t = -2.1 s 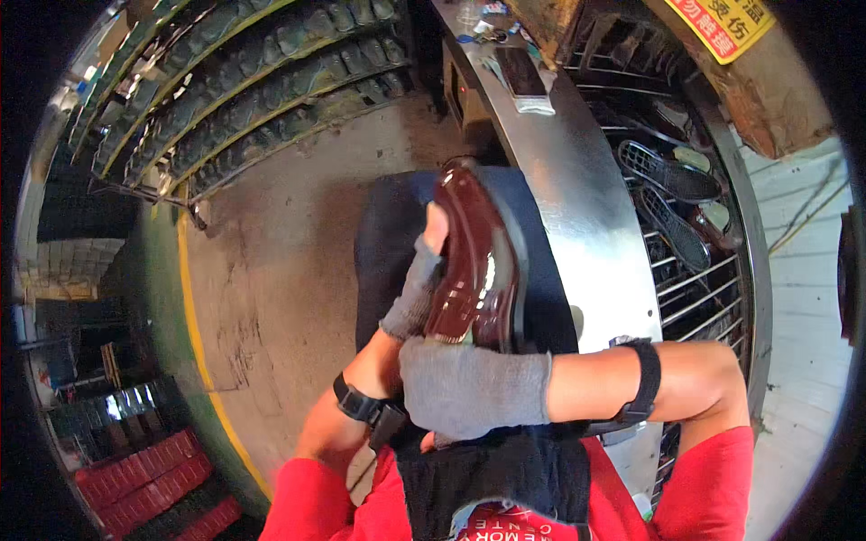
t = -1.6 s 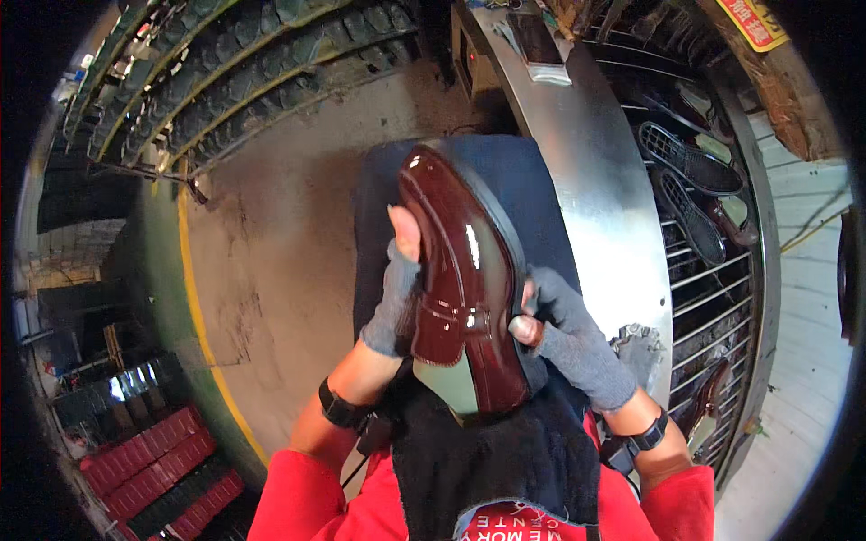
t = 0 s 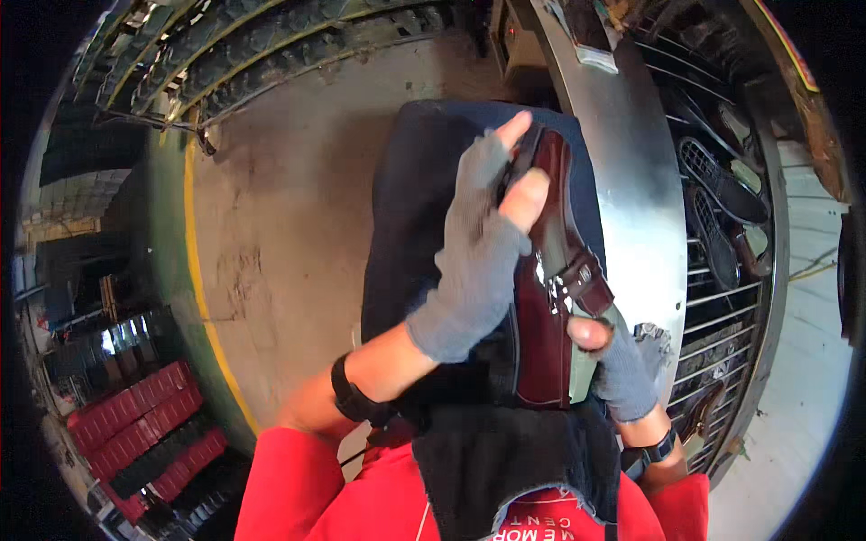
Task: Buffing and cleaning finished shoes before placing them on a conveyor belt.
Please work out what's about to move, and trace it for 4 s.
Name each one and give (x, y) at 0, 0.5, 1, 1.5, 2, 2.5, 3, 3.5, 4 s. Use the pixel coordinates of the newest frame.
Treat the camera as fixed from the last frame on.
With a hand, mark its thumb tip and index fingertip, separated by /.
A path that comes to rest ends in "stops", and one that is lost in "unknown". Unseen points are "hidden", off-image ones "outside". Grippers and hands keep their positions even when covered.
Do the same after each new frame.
glossy burgundy loafer on a green last: (552, 270) (524, 176) (720, 315) (710, 404) stops
glossy burgundy loafer on a green last: (752, 246) (752, 246) (752, 246) (752, 246) (752, 246) (752, 246) (745, 278) (622, 273) (627, 259)
black rubber sole: (713, 237) (713, 237) (713, 237) (722, 249) (582, 242) (542, 229) (556, 232) (526, 298) (518, 265)
left hand: (554, 187)/(560, 152) (488, 223)/(491, 196) (517, 207)/(535, 212) (507, 199)/(516, 207) (549, 218)/(556, 216) (511, 235)/(517, 225) (521, 237)/(525, 227) (598, 162)/(597, 135) (576, 160)/(568, 129)
right hand: (576, 331)/(553, 284) (554, 196)/(524, 184) (719, 337)/(716, 317) (689, 268)/(716, 248) (674, 259)/(689, 220) (723, 270)/(716, 273) (757, 269)/(745, 260) (650, 327)/(618, 256) (649, 270)/(596, 258)

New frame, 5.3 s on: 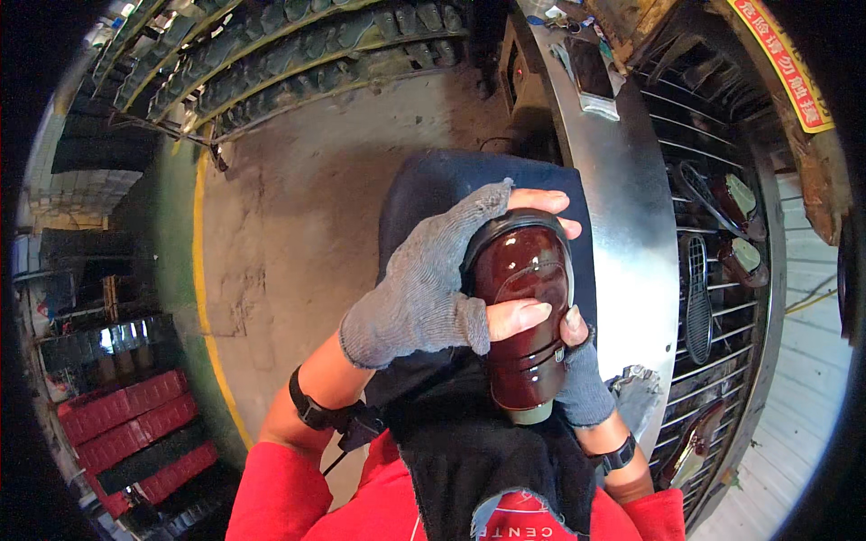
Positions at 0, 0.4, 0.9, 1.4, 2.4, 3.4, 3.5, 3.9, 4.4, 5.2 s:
glossy burgundy loafer on a green last: (522, 311) (496, 331) (629, 316) (613, 300) (556, 406) (555, 410) (577, 240) (527, 280) (595, 303) (565, 311)
black rubber sole: (494, 227) (440, 232) (561, 274) (534, 277) (493, 415) (462, 425) (582, 261) (550, 264) (537, 206) (481, 304)
left hand: (535, 325)/(547, 196) (463, 371)/(430, 175) (562, 300)/(566, 218) (552, 268)/(558, 245) (483, 305)/(501, 352) (489, 227)/(499, 203) (501, 179)/(528, 191) (423, 214)/(493, 214) (504, 292)/(512, 233) (565, 218)/(579, 165)
right hand: (569, 301)/(513, 300) (554, 334)/(517, 315) (625, 314)/(626, 240) (553, 341)/(582, 254) (512, 464)/(544, 368) (513, 424)/(498, 334) (441, 463)/(462, 384) (526, 334)/(588, 232) (546, 324)/(588, 179) (550, 264)/(509, 245)

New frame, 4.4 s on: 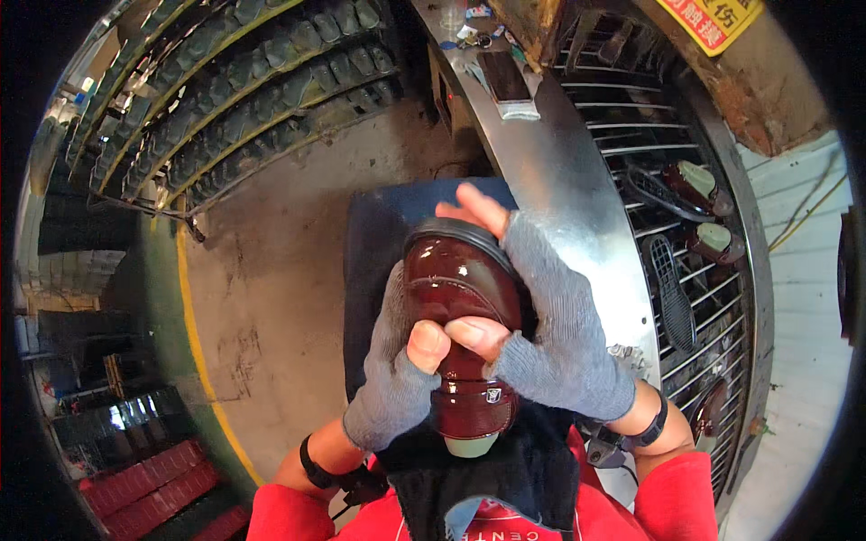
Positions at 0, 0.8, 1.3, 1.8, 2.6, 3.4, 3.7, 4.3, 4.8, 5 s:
glossy burgundy loafer on a green last: (464, 325) (462, 326) (469, 312) (460, 234) (720, 344) (709, 416) stops
glossy burgundy loafer on a green last: (714, 243) (714, 243) (714, 243) (714, 243) (714, 243) (714, 243) (714, 243) (716, 274) (691, 289) (615, 290)
black rubber sole: (467, 231) (420, 337) (448, 376) (436, 236) hidden hidden hidden hidden hidden hidden
black rubber sole: (670, 289) (670, 289) (670, 289) (670, 289) (670, 289) (543, 291) (489, 282) (493, 280) (486, 297) (486, 297)
black rubber sole: (666, 196) (666, 196) (666, 196) (666, 196) (666, 196) (666, 196) (669, 224) (667, 266) stops
left hand: (416, 324)/(440, 264) (441, 250)/(464, 193) (450, 266)/(419, 211) (436, 273)/(440, 250) (405, 245)/(455, 263) (492, 276)/(506, 285) (468, 292)/(475, 273) (463, 296)/(467, 283) (443, 258)/(444, 228) (532, 241)/(510, 184)
right hand: (459, 346)/(475, 203) (482, 285)/(449, 274) (508, 349)/(490, 327) (483, 253)/(461, 247) (720, 360)/(718, 350) (620, 297)/(639, 232) (692, 255)/(692, 237) (732, 257)/(720, 260) (708, 311)/(687, 295) (642, 344)/(606, 304)

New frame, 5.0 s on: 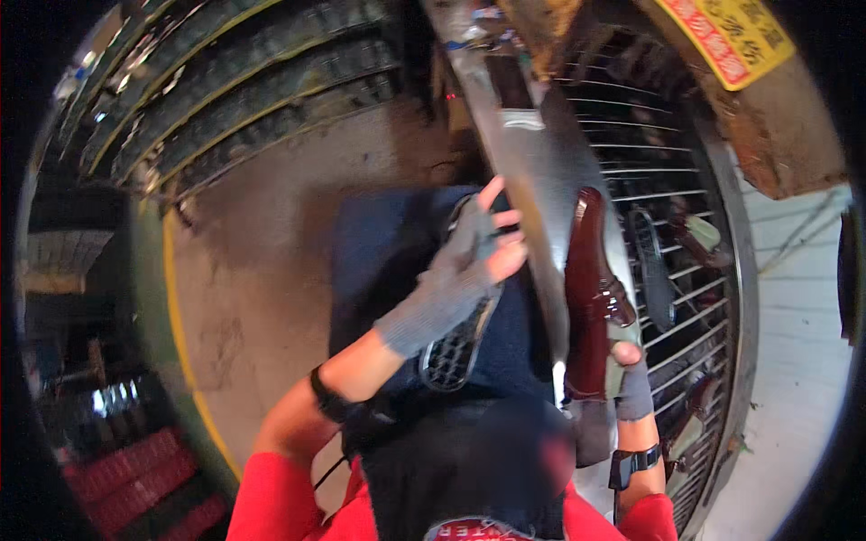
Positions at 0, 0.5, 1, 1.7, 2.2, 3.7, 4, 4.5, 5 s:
glossy burgundy loafer on a green last: (595, 295) (513, 309) (482, 302) (469, 309) (453, 342) (506, 310) (498, 370) (494, 424) (468, 417)
black rubber sole: (460, 325) (443, 309) (419, 269) (423, 280) (417, 261) (465, 296) (457, 359) (461, 428) (441, 418)
left hand: (515, 244)/(496, 187) (475, 215)/(459, 188) (398, 167)/(466, 158) (405, 196)/(479, 179) (460, 364)/(461, 236) (465, 311)/(468, 263) (463, 403)/(462, 306) (460, 342)/(465, 375) (435, 322)/(462, 343)
right hand: (621, 349)/(586, 308) (555, 315)/(504, 316) (539, 281)/(473, 285) (524, 289)/(472, 287) (514, 325)/(453, 320) (479, 360)/(499, 272) (478, 422)/(488, 317) (481, 473)/(494, 374) (462, 465)/(476, 366)

